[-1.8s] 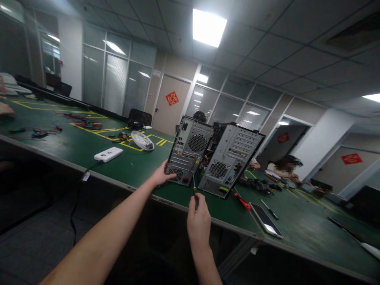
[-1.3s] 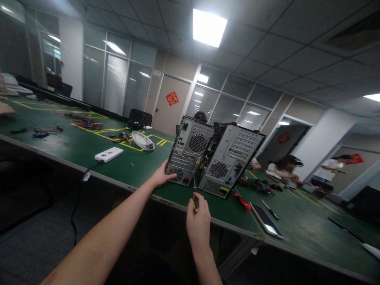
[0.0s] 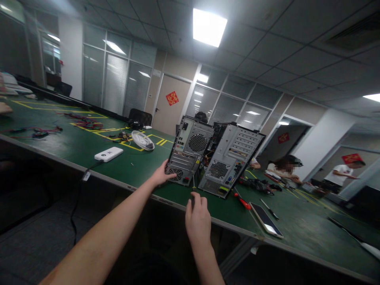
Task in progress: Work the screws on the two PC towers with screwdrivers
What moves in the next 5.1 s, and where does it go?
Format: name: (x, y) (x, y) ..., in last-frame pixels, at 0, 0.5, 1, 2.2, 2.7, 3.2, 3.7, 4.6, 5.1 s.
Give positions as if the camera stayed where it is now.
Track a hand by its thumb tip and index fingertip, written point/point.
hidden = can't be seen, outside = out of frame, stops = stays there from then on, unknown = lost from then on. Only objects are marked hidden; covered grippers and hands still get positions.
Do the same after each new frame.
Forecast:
right hand: (192, 200)/(190, 194) (192, 199)/(190, 195) (194, 197)/(193, 194) (193, 192)/(195, 188) (195, 190)/(197, 189) (195, 195)/(195, 191) stops

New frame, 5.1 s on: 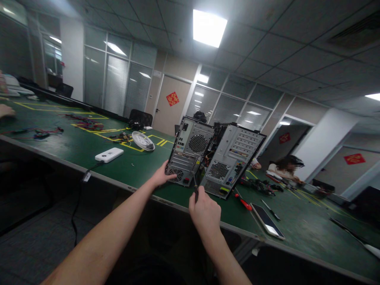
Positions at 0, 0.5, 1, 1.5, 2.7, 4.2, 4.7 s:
black and yellow screwdriver: (197, 192) (195, 192) (197, 192) (198, 193) (197, 193) hidden (173, 232)
left hand: (177, 176)/(170, 160) (176, 176)/(170, 161) (176, 176)/(170, 160) (176, 176)/(170, 160) (176, 176)/(170, 161) (133, 167)/(134, 165) (134, 165)/(134, 166)

